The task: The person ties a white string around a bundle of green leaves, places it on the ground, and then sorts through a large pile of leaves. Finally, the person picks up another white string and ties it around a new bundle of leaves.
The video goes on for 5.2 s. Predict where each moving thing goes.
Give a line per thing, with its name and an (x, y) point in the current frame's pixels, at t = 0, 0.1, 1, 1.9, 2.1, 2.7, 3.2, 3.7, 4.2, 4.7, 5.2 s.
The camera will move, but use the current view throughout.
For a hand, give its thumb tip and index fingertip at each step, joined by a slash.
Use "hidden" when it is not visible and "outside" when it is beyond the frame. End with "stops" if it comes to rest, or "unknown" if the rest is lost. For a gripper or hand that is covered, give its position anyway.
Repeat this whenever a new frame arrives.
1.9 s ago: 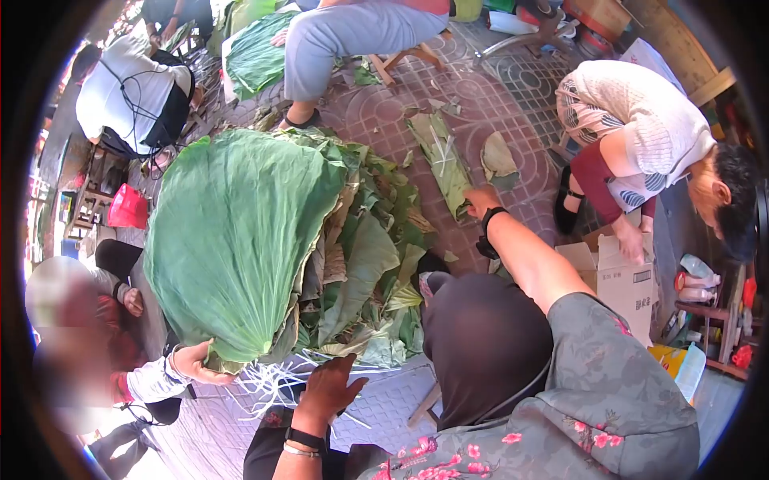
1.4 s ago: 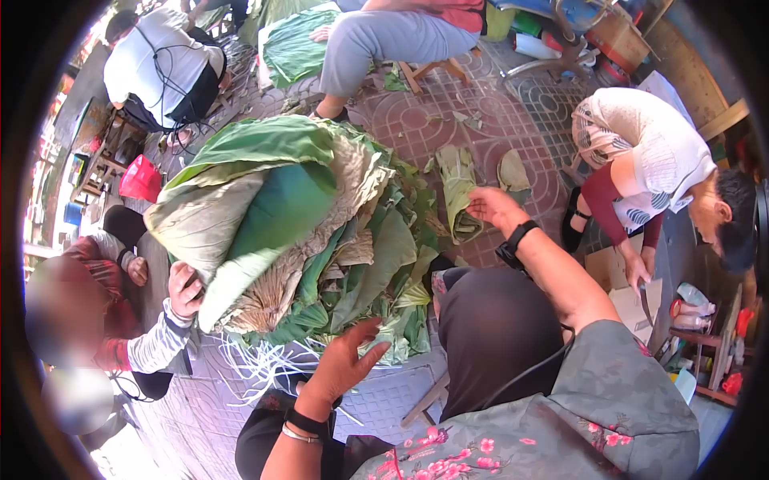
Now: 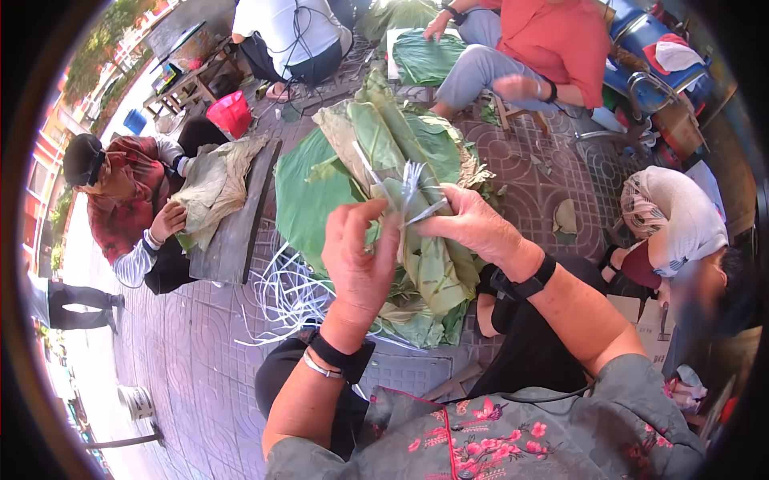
bundle of olive-green lotus leaves: (406, 198) (397, 203) (402, 210) (404, 215) (403, 216) (401, 223) (406, 208) (411, 206) (417, 205) (417, 204) (395, 211)
white plastic string: (411, 198) (398, 203) (390, 218) (390, 216) (388, 219) (368, 216) (386, 206) (383, 212) (332, 208) (254, 284) (277, 254)
left hand: (393, 220)/(378, 202) (404, 226)/(387, 209) (379, 208)/(379, 213) (361, 204)/(369, 187) (359, 202)/(362, 186) (282, 190)/(277, 179) (378, 224)/(372, 210) (378, 225)/(376, 225) (267, 205)/(272, 206) (234, 282)/(229, 283) (272, 262)/(258, 256)
right hand: (420, 227)/(413, 208) (414, 230)/(412, 214) (420, 230)/(419, 217) (423, 231)/(414, 216) (420, 233)/(413, 220) (419, 237)/(413, 227) (420, 220)/(414, 205) (426, 214)/(417, 202) (435, 202)/(418, 197) (436, 193)/(418, 185) (410, 204)/(398, 192)

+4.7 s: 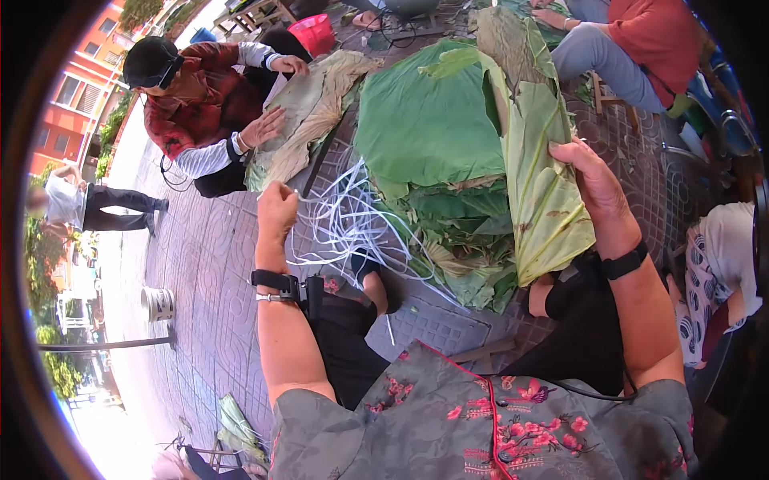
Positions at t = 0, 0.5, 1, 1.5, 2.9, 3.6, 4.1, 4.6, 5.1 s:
bundle of olive-green lotus leaves: (531, 154) (497, 155) (474, 150) (486, 145) (535, 138) (518, 143) (505, 88) (507, 92) (538, 140)
white plastic string: (315, 200) (349, 172) hidden hidden hidden hidden hidden hidden hidden
folded tan and green lotus leaf: hidden hidden hidden hidden (463, 123) (366, 125) (383, 98) (382, 107) (357, 107)
left hand: (293, 195)/(287, 195) (342, 180)/(327, 172) (484, 176)/(451, 136) (438, 155)/(458, 149) (500, 162)/(454, 142) (339, 125)/(344, 109) (362, 107)/(357, 95) (354, 120)/(351, 109) (324, 119)/(323, 108)
right hand: (555, 148)/(535, 135) (528, 151)/(513, 135) (489, 163)/(483, 147) (511, 138)/(521, 115) (562, 121)/(553, 108) (572, 120)/(568, 105) (571, 87)/(569, 81) (554, 79)/(574, 56) (502, 128)/(515, 91)

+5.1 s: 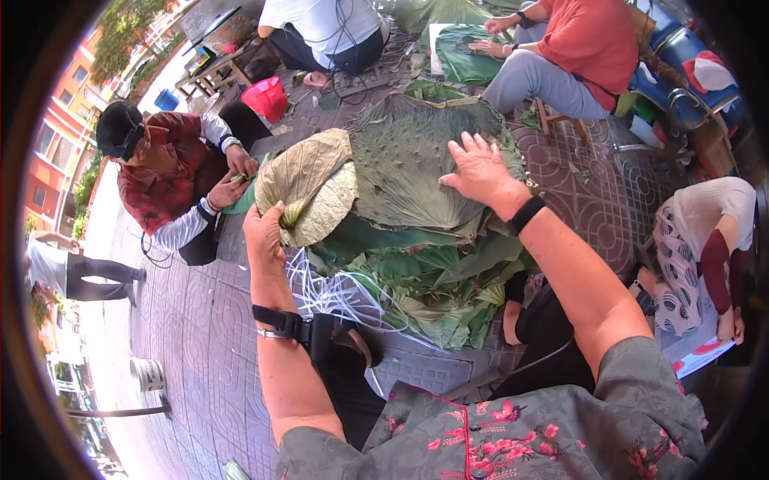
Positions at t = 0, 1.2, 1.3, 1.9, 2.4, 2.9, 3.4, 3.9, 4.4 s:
folded tan and green lotus leaf: (308, 186) (366, 149) (371, 147) (396, 156) (394, 164) (397, 160) (414, 155) (410, 144) (427, 138)
left hand: (280, 201)/(278, 190) (300, 203)/(282, 186) (291, 208)/(271, 195) (376, 205)/(385, 160) (368, 218)/(374, 215) (373, 219)/(379, 211) (377, 209)/(384, 193) (355, 189)/(362, 178) (386, 183)/(374, 157)
right hand: (442, 184)/(451, 145) (417, 125)/(405, 124) (430, 128)/(418, 128) (428, 163)/(413, 161) (437, 157)/(439, 142) (447, 141)/(443, 122) (472, 126)/(479, 118) (468, 124)/(471, 121) (483, 113)/(487, 110)

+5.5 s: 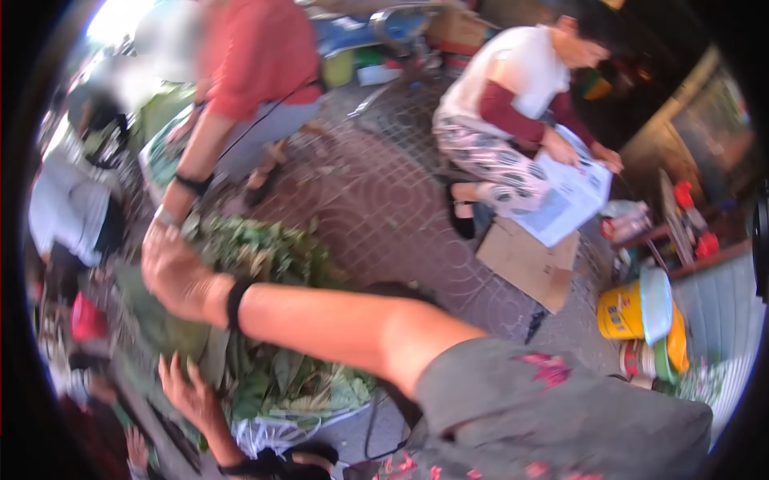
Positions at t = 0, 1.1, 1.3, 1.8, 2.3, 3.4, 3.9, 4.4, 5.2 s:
folded tan and green lotus leaf: (162, 318) (166, 283) (166, 283) (166, 283) (166, 283) (166, 283) hidden hidden hidden
bundle of light green lotus leaves: hidden outside outside outside outside (133, 465) (165, 419) (170, 423) (176, 425)
white plastic string: hidden hidden outside outside outside (134, 451) (161, 412) (164, 418) (164, 423)
left hand: (188, 366)/(173, 355) outside outside outside outside (124, 457)/(130, 426) (155, 416)/(156, 412) (151, 428)/(153, 415) (151, 426)/(151, 420)
right hand: (163, 265)/(157, 231) (203, 437)/(184, 429) (227, 452)/(212, 449) (260, 470)/(250, 468) (269, 473)/(260, 470) (167, 468)/(135, 428) (189, 413)/(169, 398) (188, 415)/(173, 403) (191, 416)/(178, 406)

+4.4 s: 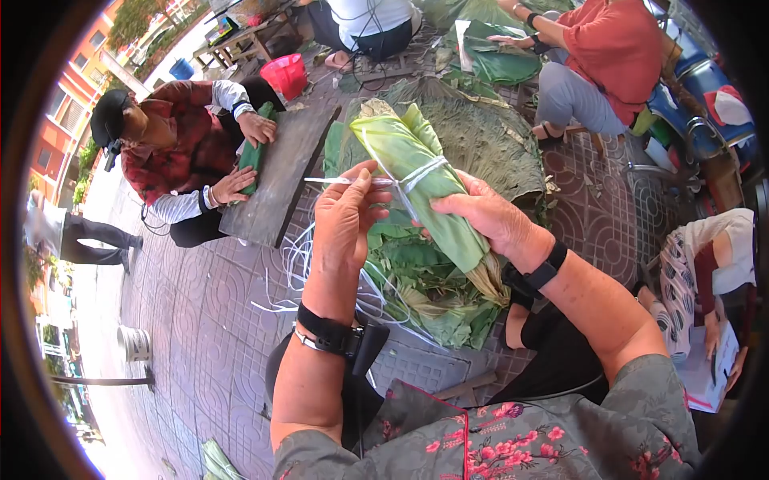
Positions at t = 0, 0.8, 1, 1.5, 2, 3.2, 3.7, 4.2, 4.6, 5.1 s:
bundle of light green lotus leaves: (423, 190) (430, 197) (428, 198) (429, 200) (437, 202) (431, 203) (422, 218) (421, 209) (443, 191) (422, 243)
white plastic string: (411, 180) (402, 183) (398, 184) (397, 185) (369, 187) (419, 186) (412, 213) (423, 212) (374, 178) (397, 224)
left hand: (364, 171)/(376, 167) (362, 170)/(365, 167) (351, 167)/(357, 166) (329, 163)/(342, 161) (240, 174)/(252, 167) (398, 200)/(401, 201) (379, 186)/(381, 188) (294, 178)/(295, 182) (271, 186)/(272, 186) (409, 244)/(388, 218)
right hand: (436, 205)/(418, 183) (440, 209)/(421, 190) (439, 212)/(419, 195) (443, 213)/(421, 193) (451, 218)/(428, 194) (445, 217)/(425, 191) (447, 234)/(430, 212) (455, 224)/(421, 184) (459, 206)/(436, 183) (437, 249)/(418, 236)

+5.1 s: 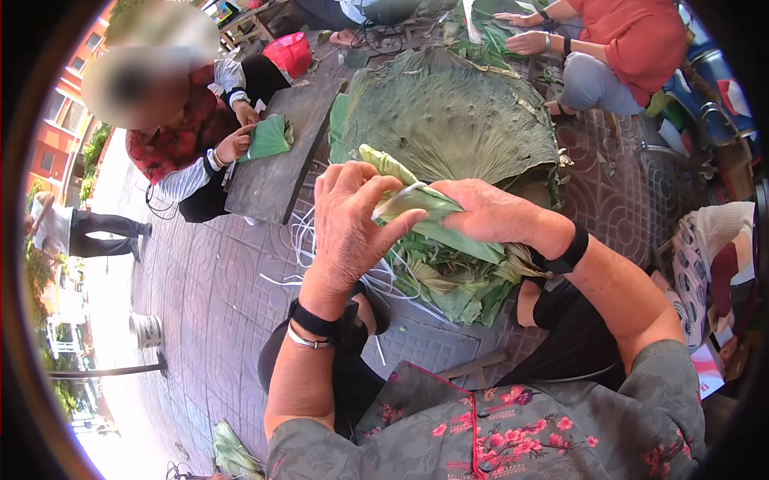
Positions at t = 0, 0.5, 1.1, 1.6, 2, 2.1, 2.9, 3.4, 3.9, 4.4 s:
bundle of light green lotus leaves: (430, 212) (425, 228) (445, 151) (443, 152) (412, 228) (420, 238) (409, 131) (449, 133) (462, 136) (458, 160)
white plastic string: (402, 192) (332, 161) (337, 194) (322, 204) hidden hidden hidden hidden hidden hidden
left hand: (417, 213)/(394, 187) (286, 196)/(281, 198) (270, 256)/(267, 253) (307, 230)/(298, 228) (376, 202)/(352, 153) (413, 263)/(409, 203) (405, 149)/(416, 143) (403, 153)/(394, 133) (477, 192)/(413, 134) (403, 159)/(409, 149)
right hand: (446, 220)/(427, 206) (446, 236)/(416, 188) (471, 162)/(448, 131) (468, 162)/(446, 129) (464, 241)/(422, 218) (469, 249)/(419, 226) (427, 192)/(437, 118) (492, 114)/(474, 100) (490, 112)/(465, 96) (486, 159)/(482, 117)

